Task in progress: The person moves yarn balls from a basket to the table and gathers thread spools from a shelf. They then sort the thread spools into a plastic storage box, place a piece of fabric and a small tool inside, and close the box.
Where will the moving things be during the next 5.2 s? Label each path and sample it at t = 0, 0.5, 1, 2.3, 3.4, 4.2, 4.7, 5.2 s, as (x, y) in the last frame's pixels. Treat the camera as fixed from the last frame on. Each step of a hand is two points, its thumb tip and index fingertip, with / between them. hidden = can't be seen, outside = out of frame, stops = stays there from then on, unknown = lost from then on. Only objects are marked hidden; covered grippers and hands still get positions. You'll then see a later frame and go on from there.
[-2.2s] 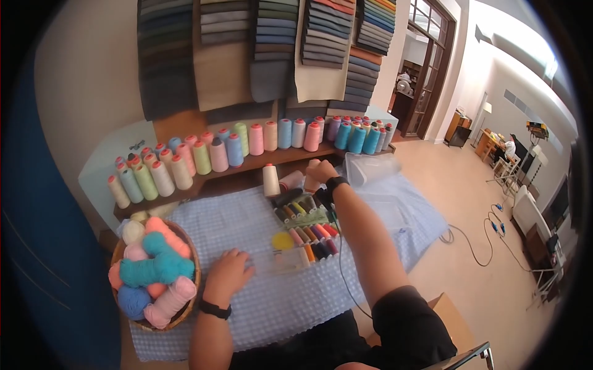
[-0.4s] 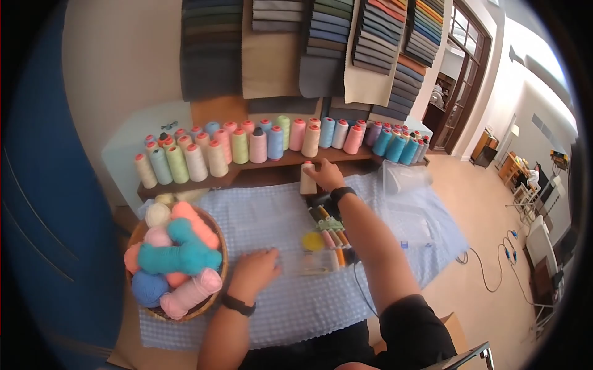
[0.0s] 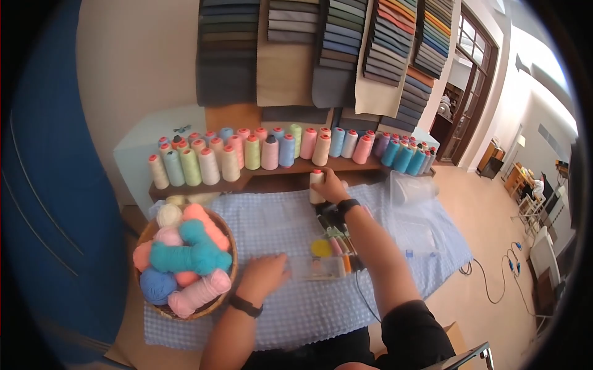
cream thread cone: (317, 187) (342, 154) (335, 151) stops
dusty pink thread cone: (335, 190) (335, 190) (335, 190) (337, 193) (354, 153) stops
right hand: (312, 184)/(323, 168) (338, 153)/(351, 139) (332, 151)/(344, 137) (347, 198)/(344, 184) (353, 149)/(360, 139) (368, 150)/(373, 142) (404, 224)/(404, 219) (376, 223)/(376, 223)

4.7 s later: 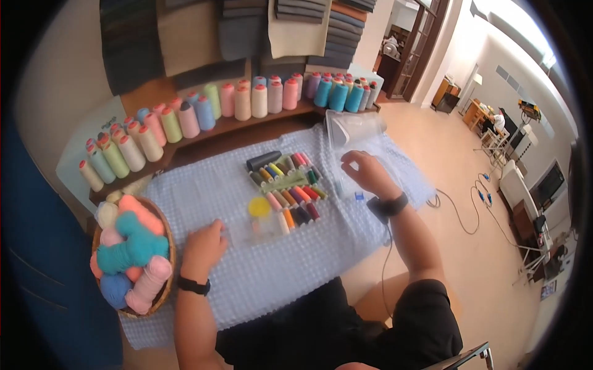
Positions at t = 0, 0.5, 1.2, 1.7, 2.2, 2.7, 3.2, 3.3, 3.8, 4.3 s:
large clear plastic storage box: (363, 172) (362, 172) (364, 162) (366, 167) (362, 167) (362, 169) (375, 169) (371, 168) (283, 186) (243, 206)
left hand: (222, 239)/(219, 230) (223, 239)/(220, 230) (223, 239)/(220, 229) (223, 239)/(219, 231) (222, 239)/(220, 230) (220, 230)/(215, 226) (226, 226)/(220, 223) (228, 226)/(223, 223) (202, 200)/(203, 189) (198, 205)/(182, 187)
right hand: (343, 165)/(343, 161) (316, 169)/(317, 169) (345, 161)/(347, 149) (347, 181)/(347, 172) (349, 190)/(354, 181) (356, 199)/(359, 193) (366, 195)/(371, 188) (364, 198)/(369, 189) (282, 238)/(283, 231) (251, 263)/(248, 258)

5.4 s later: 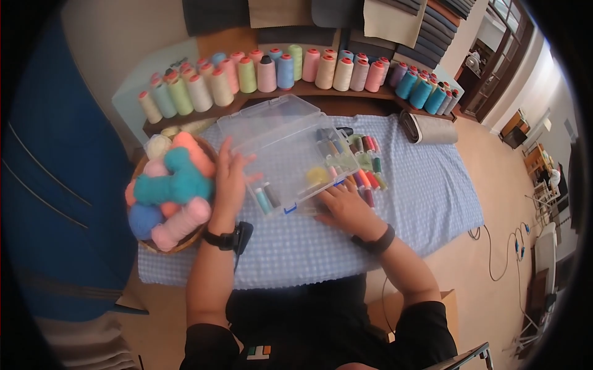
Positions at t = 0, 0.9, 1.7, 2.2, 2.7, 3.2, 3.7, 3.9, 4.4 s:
large clear plastic storage box: (287, 155) (295, 172) (294, 176) (289, 168) stops
small clear plastic case: (311, 203) (377, 171) (331, 172) (309, 183) (306, 193) (302, 193) (299, 200) (292, 212) (294, 214)
left hand: (237, 154)/(231, 137) (258, 168)/(253, 149) (260, 181)/(254, 164) (264, 178)/(258, 158) (289, 216)/(283, 165) (282, 216)/(280, 174) (276, 199)/(284, 181) (278, 197)/(287, 179) (249, 205)/(270, 164)
right hand: (321, 217)/(314, 193) (383, 199)/(385, 154) (343, 191)/(334, 153) (326, 201)/(312, 163) (323, 209)/(311, 169) (324, 207)/(312, 170) (331, 198)/(311, 168) (325, 202)/(303, 181) (321, 198)/(296, 185)

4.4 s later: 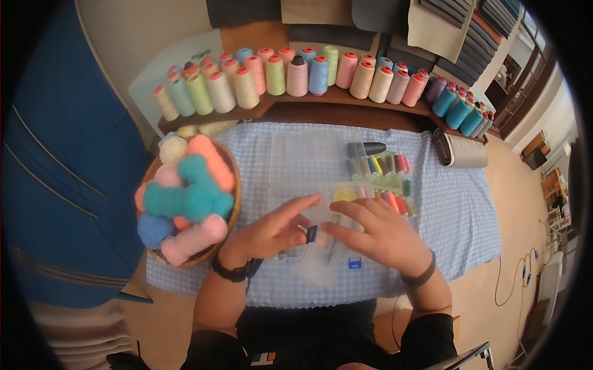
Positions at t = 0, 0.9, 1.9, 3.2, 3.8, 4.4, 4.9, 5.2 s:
small clear plastic case: (320, 250) (320, 209) (324, 221) (320, 226) (321, 226) (322, 226) (324, 225) (330, 222)
left hand: (272, 243)/(299, 193) (306, 223)/(305, 193) (314, 236)/(307, 196) (312, 241)/(313, 202) (314, 244)/(311, 203) (306, 247)/(305, 202) (308, 246)/(314, 199) (306, 248)/(311, 188)
right hand: (351, 236)/(327, 222) (350, 222)/(341, 203) (346, 231)/(341, 214) (344, 233)/(346, 225) (343, 233)/(345, 220) (343, 234)/(347, 222) (345, 225)/(353, 216) (355, 208)/(363, 202)

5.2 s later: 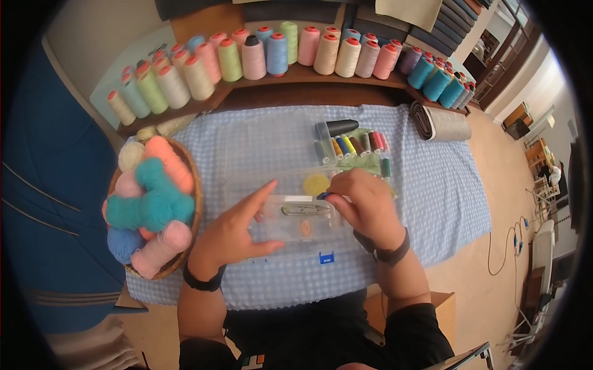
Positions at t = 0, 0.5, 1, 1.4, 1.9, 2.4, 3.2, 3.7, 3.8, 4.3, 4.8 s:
small clear plastic case: (296, 217) (302, 213) (300, 209) (300, 212) (295, 210) (294, 203) (293, 203) (292, 203) (290, 202) (303, 187) (382, 130)
metal thread snips: (305, 210) (305, 210) (305, 210) (298, 211) (355, 176) (392, 151) (383, 159) (377, 164) stops
small peach thimble: (306, 228) (306, 228) (306, 228) (306, 228) (306, 228) (306, 228) (306, 228) (306, 228) (306, 228) (306, 228) (371, 151)
left hand: (276, 246)/(273, 181) (277, 251)/(265, 177) (269, 243)/(272, 191) (275, 250)/(280, 190) (275, 250)/(279, 191) (267, 236)/(265, 180) (272, 241)/(273, 182) (273, 243)/(273, 186) (272, 241)/(268, 184) (287, 233)/(276, 161) (369, 161)/(390, 112)
right hand: (324, 200)/(332, 193) (339, 172)/(343, 164) (347, 181)/(340, 171) (320, 222)/(296, 216) (325, 217)/(314, 211) (403, 143)/(403, 135) (362, 182)/(358, 173) (316, 228)/(307, 215) (318, 225)/(311, 213) (384, 150)/(377, 157) (371, 156)/(360, 146)

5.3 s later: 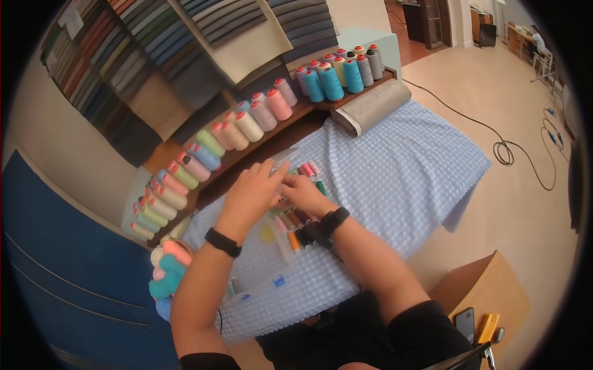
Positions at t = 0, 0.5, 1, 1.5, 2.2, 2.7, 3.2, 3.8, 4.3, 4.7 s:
small clear plastic case: (281, 166) (245, 186) (218, 230) (217, 239) (222, 249) (222, 253) (221, 255) (227, 254) stops
left hand: (275, 197)/(286, 163) (246, 214)/(238, 175) (222, 258)/(195, 232) (222, 269)/(196, 242) (223, 275)/(202, 241) (225, 268)/(207, 240) (223, 265)/(209, 247) (230, 268)/(216, 257) (231, 268)/(216, 260) (232, 269)/(217, 263)
right hand: (278, 186)/(272, 186) (286, 176)/(287, 175) (288, 202)/(289, 199) (274, 200)/(271, 189) (251, 242)/(241, 233) (246, 255)/(234, 248) (244, 262)/(235, 258) (241, 257)/(231, 244) stops

